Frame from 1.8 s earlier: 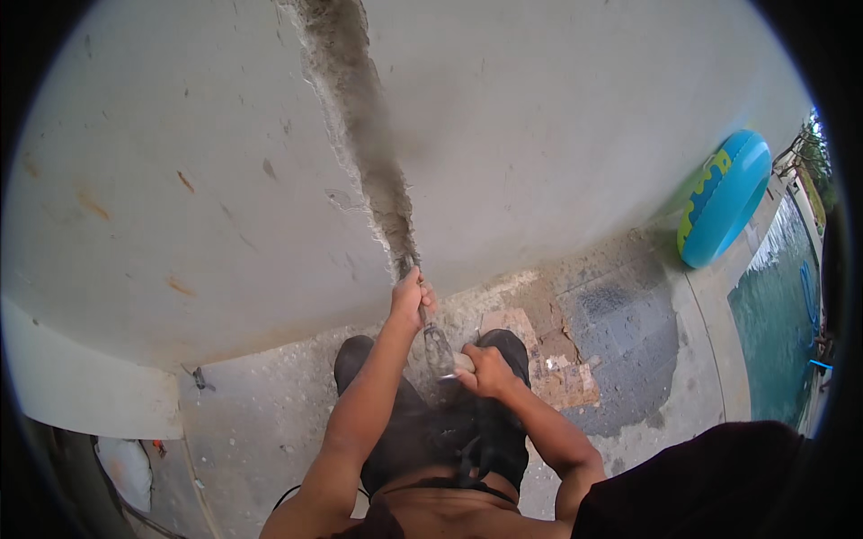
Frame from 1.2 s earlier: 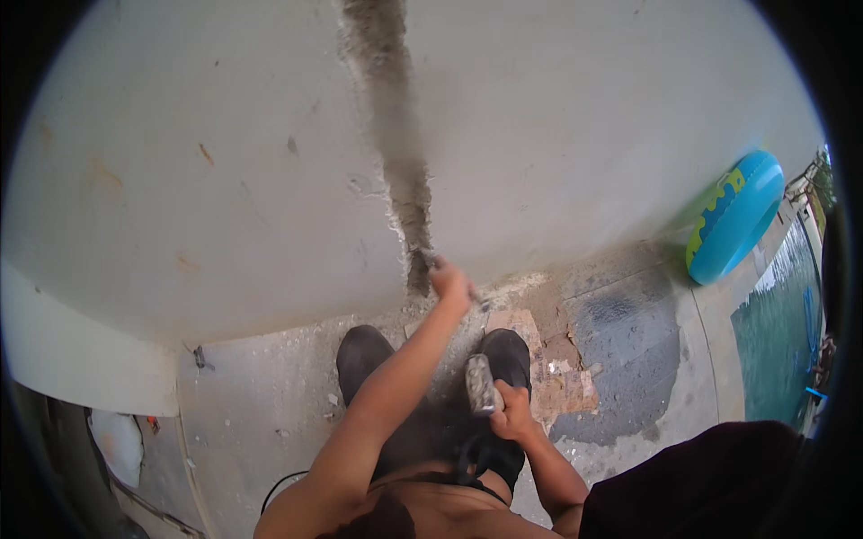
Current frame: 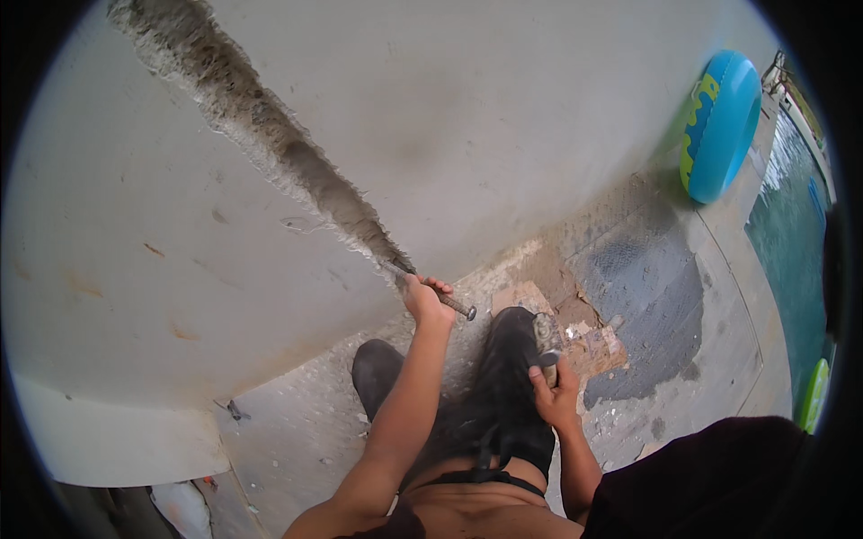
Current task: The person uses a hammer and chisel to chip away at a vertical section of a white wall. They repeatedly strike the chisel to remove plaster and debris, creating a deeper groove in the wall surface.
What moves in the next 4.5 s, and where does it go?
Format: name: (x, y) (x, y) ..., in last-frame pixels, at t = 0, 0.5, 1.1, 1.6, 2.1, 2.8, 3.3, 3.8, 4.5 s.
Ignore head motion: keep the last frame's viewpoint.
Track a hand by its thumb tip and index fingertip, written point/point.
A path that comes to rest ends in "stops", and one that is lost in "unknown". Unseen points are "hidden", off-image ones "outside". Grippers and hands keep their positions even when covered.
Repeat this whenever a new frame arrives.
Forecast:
steel chisel: (430, 288) (428, 281) (433, 267) (437, 265) (434, 265) (426, 270) (449, 284) (433, 276) (423, 265)
small sledgehammer with wooden handle: (550, 371) (581, 356) (600, 346) (544, 329) (499, 321) (573, 322) (556, 334) (580, 334) (491, 323)
left hand: (405, 277)/(419, 277) (397, 272)/(413, 270) (410, 249)/(420, 260) (416, 247)/(418, 259) (417, 252)/(418, 264) (406, 253)/(412, 267) (418, 264)/(432, 270) (402, 266)/(416, 270) (394, 257)/(407, 260)
right hand: (536, 369)/(543, 360) (579, 358)/(570, 365) (603, 351)/(575, 327) (541, 334)/(529, 330) (513, 326)/(506, 338) (563, 318)/(548, 329) (545, 332)/(538, 354) (581, 329)/(564, 347) (483, 322)/(485, 336)

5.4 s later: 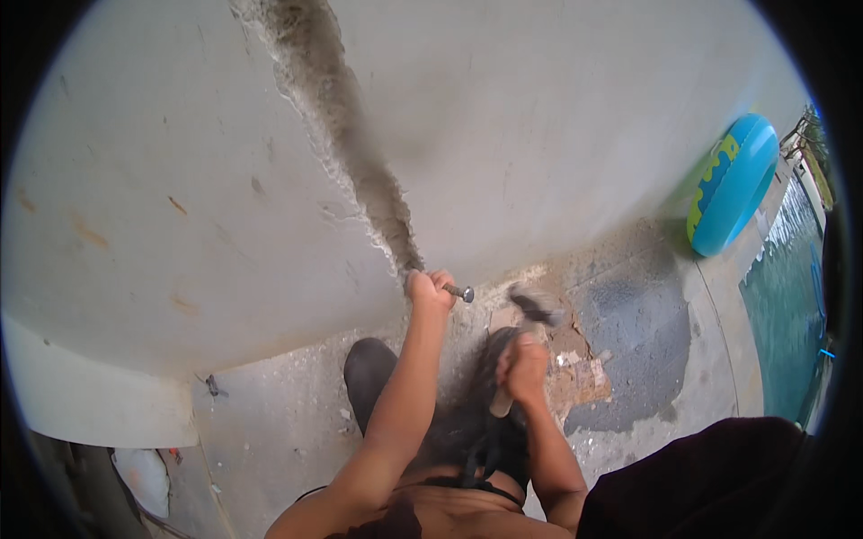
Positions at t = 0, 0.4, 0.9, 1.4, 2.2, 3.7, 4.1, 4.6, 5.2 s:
steel chisel: (438, 284) (441, 286) (439, 285) (446, 293) (441, 282) (449, 307) (455, 297) (456, 291) (464, 288)
small sledgehammer with wooden handle: (523, 337) (512, 344) (502, 367) (570, 365) (489, 347) (562, 371) (580, 384) (611, 391) (535, 357)
left hand: (422, 274)/(425, 285) (421, 263)/(428, 273) (418, 268)/(433, 275) (419, 272)/(437, 281) (416, 261)/(431, 266) (423, 290)/(441, 295) (424, 276)/(441, 287) (434, 271)/(445, 282) (434, 269)/(444, 280)
right hand: (527, 334)/(507, 356) (512, 344)/(502, 361) (493, 366)/(491, 384) (578, 368)/(552, 378) (497, 349)/(489, 364) (563, 372)/(550, 376) (587, 384)/(568, 384) (626, 388)/(603, 385) (544, 359)/(521, 362)

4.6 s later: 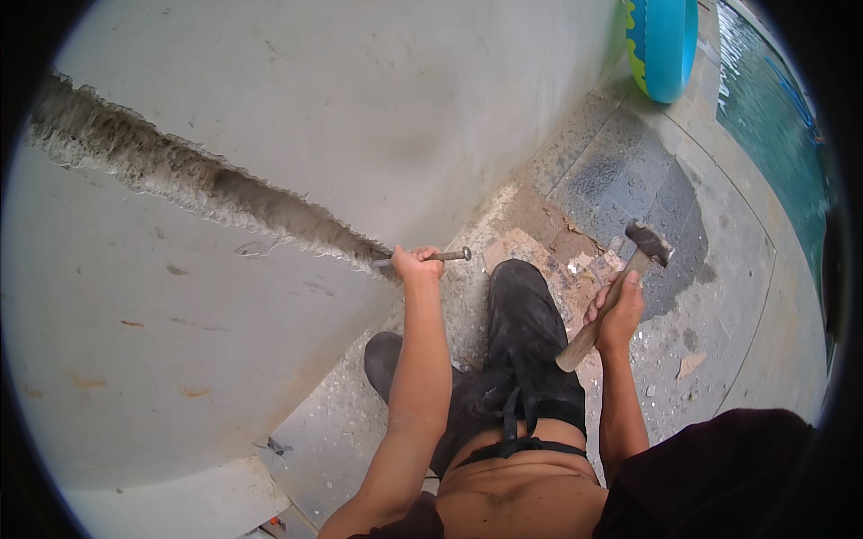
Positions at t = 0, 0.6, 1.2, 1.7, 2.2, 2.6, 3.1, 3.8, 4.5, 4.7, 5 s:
small sledgehammer with wooden handle: (622, 283) (524, 285) (492, 285) (498, 283) (542, 263) (539, 265) (590, 249) (496, 292) (560, 283) (493, 295) (487, 300)
right hand: (635, 274)/(611, 281) (534, 283)/(514, 297) (516, 264)/(508, 280) (502, 270)/(495, 297) (549, 251)/(525, 278) (544, 253)/(522, 279) (593, 245)/(557, 262) (500, 276)/(493, 306) (548, 269)/(519, 288) (493, 281)/(488, 308) (500, 296)/(506, 308)

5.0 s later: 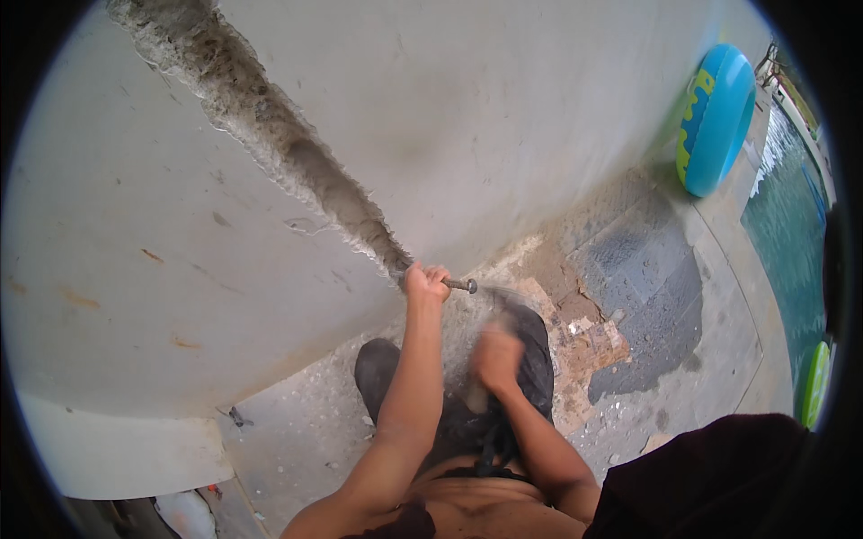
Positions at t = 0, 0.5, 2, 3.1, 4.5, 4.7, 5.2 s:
steel chisel: (436, 280) (431, 285) (427, 288) (427, 289) (423, 340) (445, 333) (434, 295)
small sledgehammer with wooden handle: (494, 337) (491, 336) (591, 320) (541, 300) (486, 375) (525, 346) (563, 335)
left hand: (418, 261)/(423, 274) (414, 264)/(419, 277) (409, 265)/(412, 278) (414, 266)/(413, 281) (412, 320)/(425, 324) (425, 312)/(437, 312) (405, 278)/(417, 282)
right hand: (507, 336)/(508, 348) (495, 327)/(492, 349) (577, 310)/(551, 328) (517, 313)/(525, 323) (477, 392)/(482, 390) (506, 363)/(517, 371) (548, 338)/(552, 356)

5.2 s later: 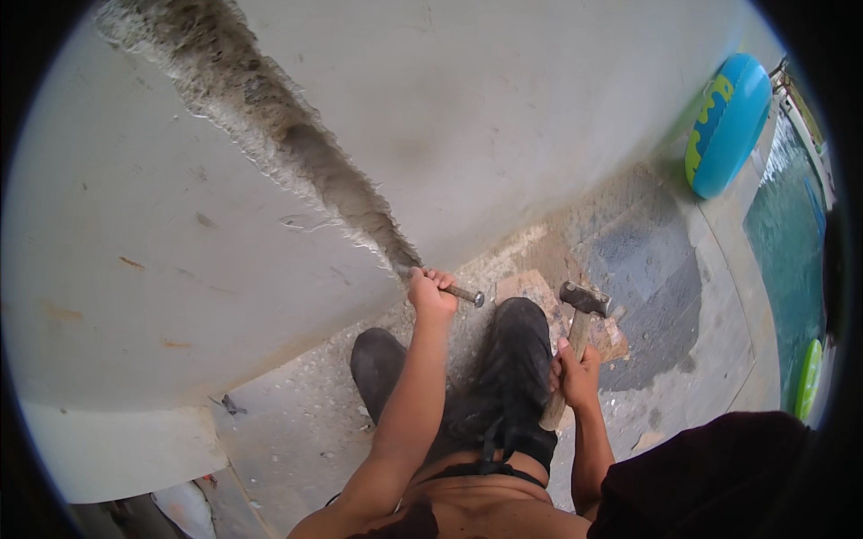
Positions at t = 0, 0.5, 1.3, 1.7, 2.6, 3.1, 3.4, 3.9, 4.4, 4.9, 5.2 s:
steel chisel: (441, 286) (439, 281) (437, 272) (447, 280) (422, 263) (432, 260) (425, 255) (421, 254) (406, 254) (366, 252) hidden
small sledgehammer with wooden handle: (576, 340) (608, 362) (544, 348) (552, 326) (489, 309) (543, 307) (514, 270) (547, 291) (445, 276) (442, 287) (506, 207)
left hand: (411, 266)/(423, 271) (414, 264)/(422, 270) (413, 255)/(417, 264) (421, 262)/(433, 270) (405, 243)/(403, 249) (409, 251)/(410, 254) (410, 245)/(407, 247) (408, 249)/(405, 248) (392, 248)/(389, 244) (371, 244)/(372, 245) (358, 241)/(364, 245)
right hand: (560, 341)/(563, 360) (613, 363)/(580, 360) (515, 336)/(505, 354) (545, 325)/(537, 353) (488, 310)/(488, 326) (502, 313)/(503, 331) (481, 297)/(500, 305) (485, 290)/(491, 315) (458, 289)/(473, 302) (449, 307)/(463, 312) (503, 252)/(502, 252)

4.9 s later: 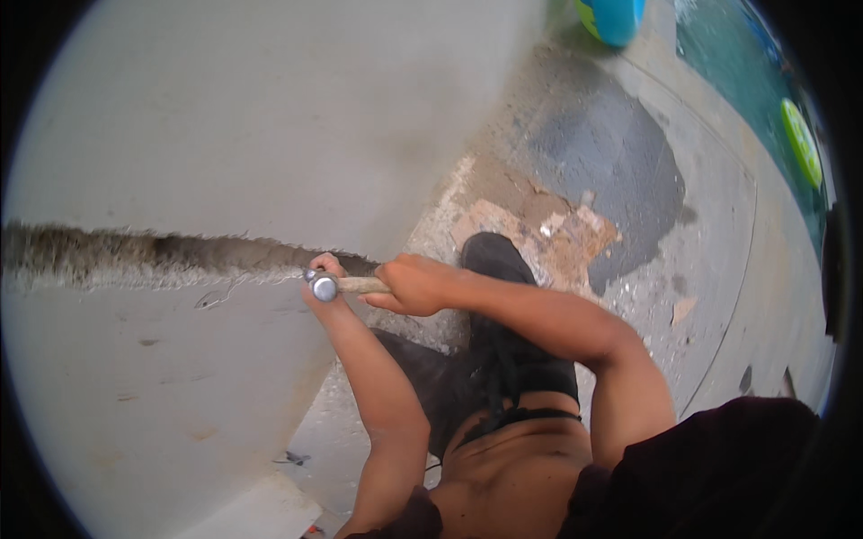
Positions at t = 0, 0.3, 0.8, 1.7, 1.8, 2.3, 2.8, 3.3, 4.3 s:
steel chisel: (310, 275) hidden hidden (409, 301) (406, 286) (396, 283) (395, 277) (393, 271) (392, 262)
small sledgehammer with wooden handle: (355, 284) (299, 212) (326, 276) (520, 272) (514, 274) (529, 285) (583, 292) (481, 314) (488, 291)
left hand: (310, 266)/(311, 266) (296, 272)/(301, 272) (313, 267)/(318, 265) (399, 291)/(404, 291) (390, 274)/(394, 274) (383, 271)/(385, 273) (380, 267)/(386, 269) (370, 260)/(384, 267) (373, 255)/(383, 264)
right hand: (369, 300)/(391, 294) (309, 261)/(340, 245) (354, 289)/(354, 276) (514, 271)/(521, 289) (508, 273)/(514, 294) (532, 269)/(525, 293) (607, 272)/(576, 287) (499, 292)/(478, 310) (510, 272)/(486, 291)

